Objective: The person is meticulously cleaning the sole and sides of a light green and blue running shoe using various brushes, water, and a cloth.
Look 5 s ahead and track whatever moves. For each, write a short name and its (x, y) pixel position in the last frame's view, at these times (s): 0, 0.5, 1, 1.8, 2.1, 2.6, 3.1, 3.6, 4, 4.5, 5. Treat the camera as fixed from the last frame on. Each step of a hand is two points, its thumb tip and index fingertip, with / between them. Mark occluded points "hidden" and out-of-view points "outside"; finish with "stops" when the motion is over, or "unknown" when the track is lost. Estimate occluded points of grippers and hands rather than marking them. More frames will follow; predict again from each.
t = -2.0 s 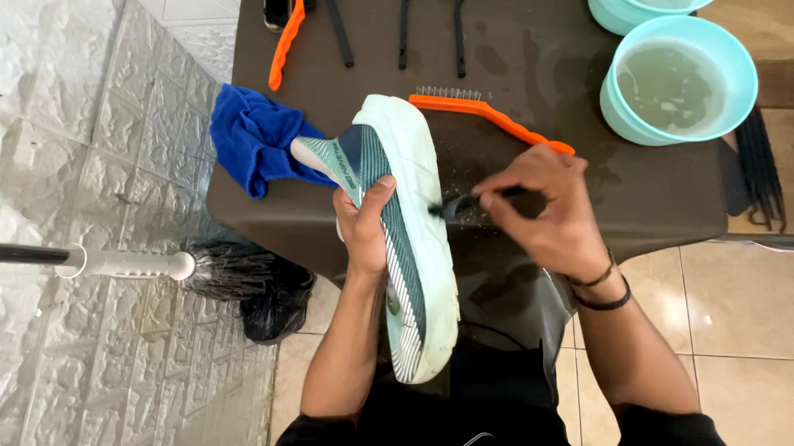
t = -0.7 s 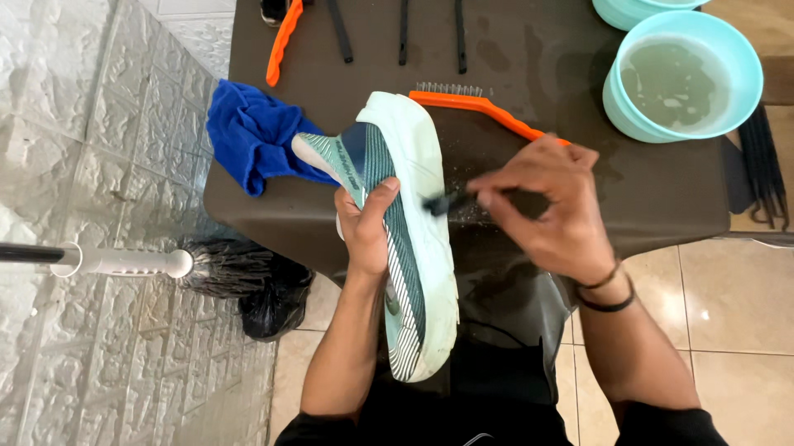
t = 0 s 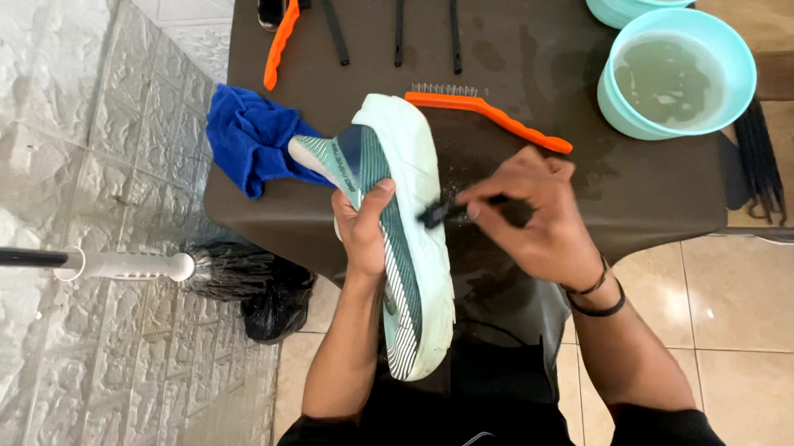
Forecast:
light green and blue running shoe: (401, 229) (399, 228) (396, 229) (309, 293) (269, 306) (291, 268) (275, 269) (255, 286) (160, 317) (179, 304) (130, 311)
blue microfiber cloth: (254, 139) (254, 139) (254, 139) (254, 139) (234, 141) (301, 252) (350, 296) (322, 274) (280, 245) (323, 275) (294, 279)
small black scrub brush: (478, 203) (481, 204) (484, 165) (473, 70) (478, 95) stops
left hand: (388, 184)/(391, 176) (384, 182)/(384, 167) (382, 185)/(374, 172) (261, 260)/(279, 229) (238, 287)/(196, 266) (301, 258)/(259, 231) (317, 254)/(231, 247) (295, 268)/(220, 253) (176, 323)/(49, 341) (199, 282)/(81, 305) (113, 305)/(28, 309)
right hand: (468, 207)/(458, 205) (464, 201)/(457, 203) (479, 168)/(470, 160) (477, 99)/(481, 60) (272, 184)/(271, 108) (361, 265)/(315, 232) (357, 304)/(358, 278) (318, 296)/(322, 271) (299, 257)/(302, 260) (342, 309)/(349, 295) (321, 307)/(312, 302)

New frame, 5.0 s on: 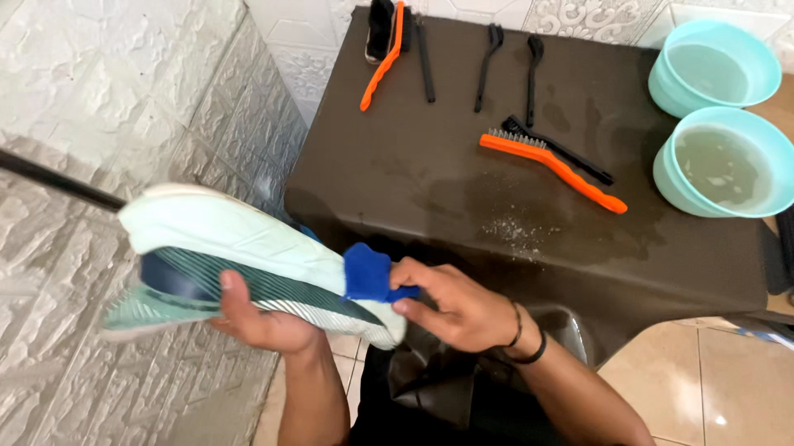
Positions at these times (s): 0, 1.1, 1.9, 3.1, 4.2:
light green and blue running shoe: (246, 266) (427, 251) (485, 248) (435, 147) (481, 168)
blue microfiber cloth: (371, 274) (391, 164) stops
small black scrub brush: (532, 79) (532, 79) (532, 79) (532, 79) (760, 85)
left hand: (237, 258)/(173, 245) (386, 309)/(385, 258) (518, 326)/(469, 277) (452, 149)/(446, 138) (480, 164)/(483, 167)
right hand: (400, 301)/(392, 295) (577, 276)/(581, 208) (572, 244)/(620, 224) (544, 135)/(548, 120) (770, 93)/(759, 87)

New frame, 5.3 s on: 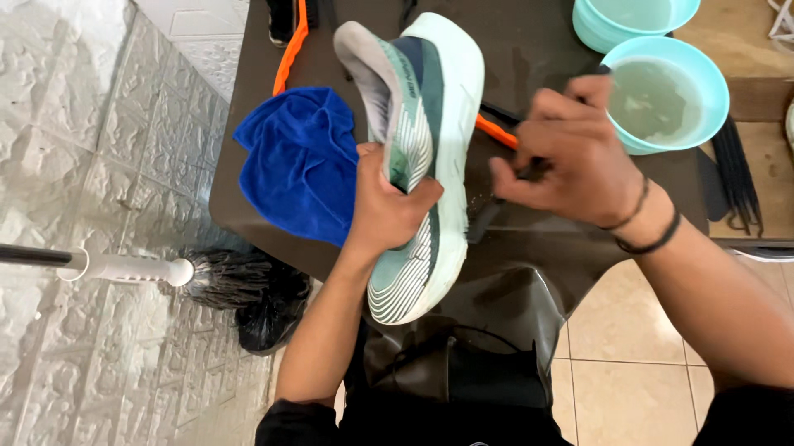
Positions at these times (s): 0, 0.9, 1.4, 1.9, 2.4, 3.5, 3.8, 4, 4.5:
light green and blue running shoe: (428, 155) (419, 154) (423, 154) (424, 156) (426, 159) (397, 153) (398, 150) (399, 152) (406, 154)
small black scrub brush: (527, 171) (459, 167) (494, 140) (466, 209) (506, 155) (491, 176) (490, 162) (494, 146) (475, 193)
left hand: (426, 180)/(387, 186) (422, 180)/(392, 184) (418, 178)/(385, 187) (428, 175)/(389, 185) (428, 174)/(393, 182) (399, 163)/(392, 170) (398, 163)/(387, 175) (399, 170)/(392, 177) (409, 168)/(382, 185)
right hand: (492, 160)/(532, 170) (441, 166)/(468, 186) (478, 123)/(510, 141) (448, 206)/(476, 229) (489, 137)/(512, 157) (474, 156)/(496, 177) (475, 146)/(497, 164) (482, 132)/(506, 147) (450, 182)/(482, 198)

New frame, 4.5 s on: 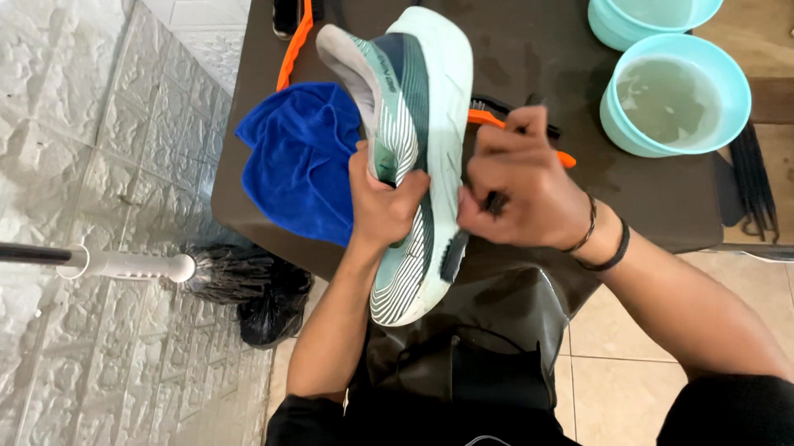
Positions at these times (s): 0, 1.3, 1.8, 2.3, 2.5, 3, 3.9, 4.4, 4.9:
light green and blue running shoe: (416, 155) (412, 158) (415, 161) (430, 155) (433, 159) (429, 157) (424, 159) (406, 157) (374, 159)
small black scrub brush: (491, 202) (706, 8) (707, 96) (624, 146) (545, 174) (495, 223) (520, 196) (526, 188) (560, 123)
left hand: (418, 169)/(390, 187) (410, 166)/(403, 175) (414, 163)/(391, 180) (433, 166)/(405, 182) (439, 170)/(401, 180) (436, 162)/(397, 174) (430, 158)/(395, 176) (410, 149)/(404, 162) (372, 157)/(363, 143)
right hand: (461, 184)/(495, 203) (728, 7)/outside (731, 104)/(717, 88) (601, 146)/(608, 151) (509, 157)/(551, 179) (470, 202)/(505, 221) (496, 174)/(517, 191) (499, 167)/(530, 194) (545, 117)/(546, 127)

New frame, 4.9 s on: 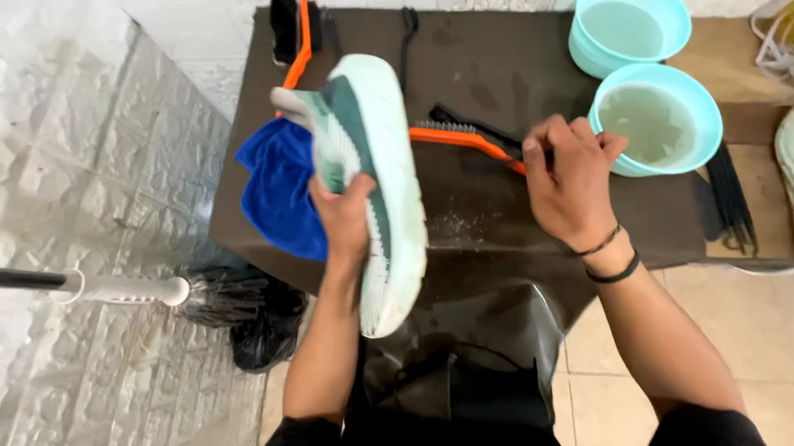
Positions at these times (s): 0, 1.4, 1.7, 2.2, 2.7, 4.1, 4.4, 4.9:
light green and blue running shoe: (372, 186) (241, 213) (263, 228) (306, 210) (382, 174) (372, 178) (359, 181) (378, 182)
blue microfiber cloth: (279, 188) (382, 288) (341, 190) (314, 188) (292, 186) stops
small black scrub brush: (546, 151) (489, 134) (489, 134) (489, 134) (518, 85) (547, 173) (460, 177) (454, 208)
left hand: (370, 184)/(362, 171) (311, 242)/(284, 266) (307, 263)/(258, 284) (329, 241)/(315, 263) (391, 174)/(393, 182) (386, 193)/(347, 125) (377, 199)/(332, 130) (401, 197)/(361, 141)
right hand: (532, 145)/(533, 154) (372, 303)/(382, 280) (325, 153)/(330, 137) (484, 134)/(491, 130) (503, 98)/(504, 88) (530, 151)/(550, 166) (450, 160)/(471, 174) (448, 190)/(475, 199)

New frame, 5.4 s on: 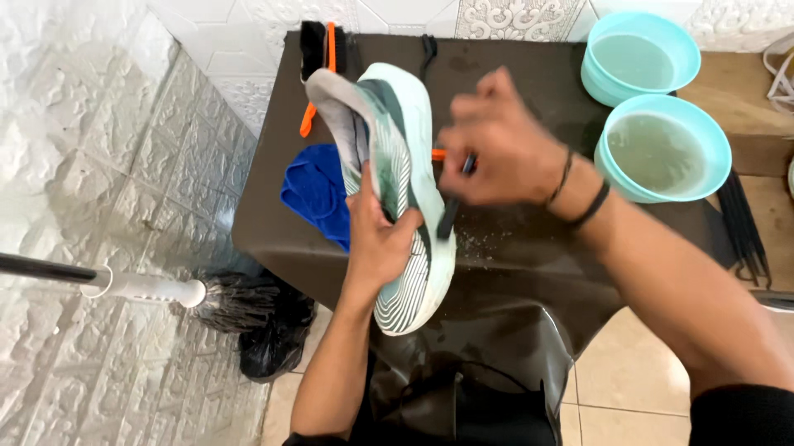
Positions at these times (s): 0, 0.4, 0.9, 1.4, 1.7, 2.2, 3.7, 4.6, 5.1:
light green and blue running shoe: (399, 188) (376, 189) (372, 187) (372, 187) (372, 182) (369, 189) (360, 192) (375, 190) (373, 193)
small black scrub brush: (466, 167) (439, 218) (430, 253) (424, 235) (435, 237) (457, 226) (544, 168) (551, 221) (458, 240)
left hand: (412, 209)/(406, 164) (385, 194)/(358, 131) (385, 188)/(364, 139) (387, 186)/(366, 143) (386, 183)/(358, 136) (379, 191)/(341, 138) (368, 200)/(333, 151) (383, 202)/(348, 140) (380, 206)/(346, 145)
right hand: (454, 157)/(470, 167) (447, 196)/(473, 215) (448, 222)/(451, 244) (465, 172)/(487, 195) (462, 181)/(472, 205) (474, 182)/(491, 201) (551, 136)/(569, 169) (525, 206)/(556, 225) (432, 227)/(465, 246)

